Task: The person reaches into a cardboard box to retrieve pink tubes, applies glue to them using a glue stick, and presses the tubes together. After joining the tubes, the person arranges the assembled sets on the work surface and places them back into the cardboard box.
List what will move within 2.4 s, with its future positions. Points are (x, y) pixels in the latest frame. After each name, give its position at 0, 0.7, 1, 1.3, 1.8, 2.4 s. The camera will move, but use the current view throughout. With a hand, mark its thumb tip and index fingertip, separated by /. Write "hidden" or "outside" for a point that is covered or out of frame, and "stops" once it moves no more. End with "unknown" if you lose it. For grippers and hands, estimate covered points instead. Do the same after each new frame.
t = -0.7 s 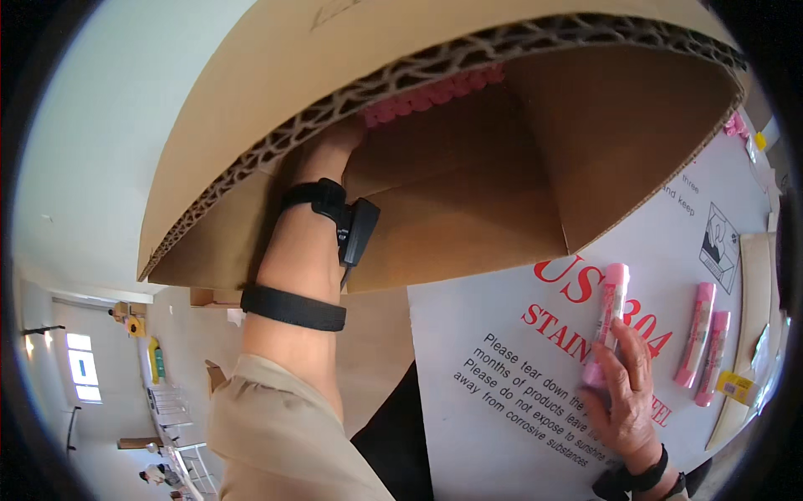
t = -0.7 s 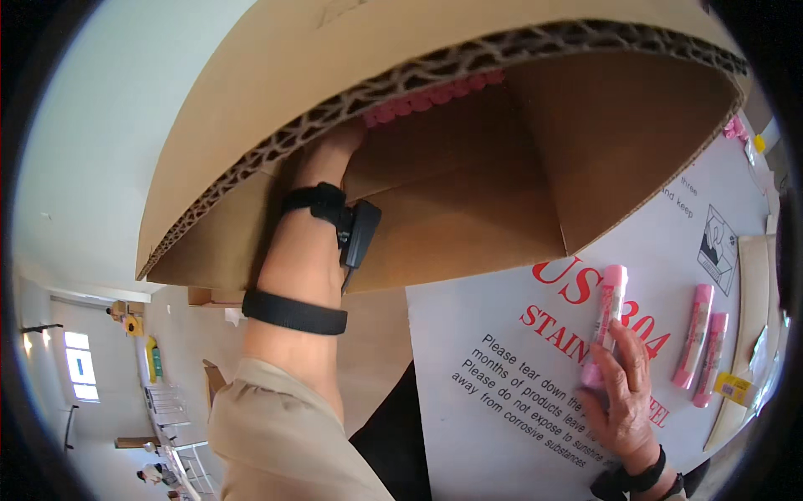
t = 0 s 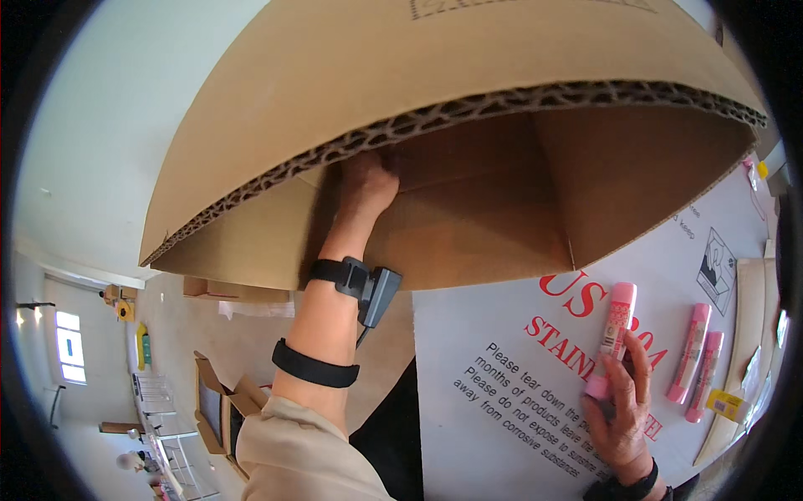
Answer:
left hand: (394, 157)/(386, 145) (353, 104)/(344, 92) (352, 126)/(341, 96) (355, 133)/(346, 108) (364, 99)/(358, 70) (435, 113)/(432, 80)

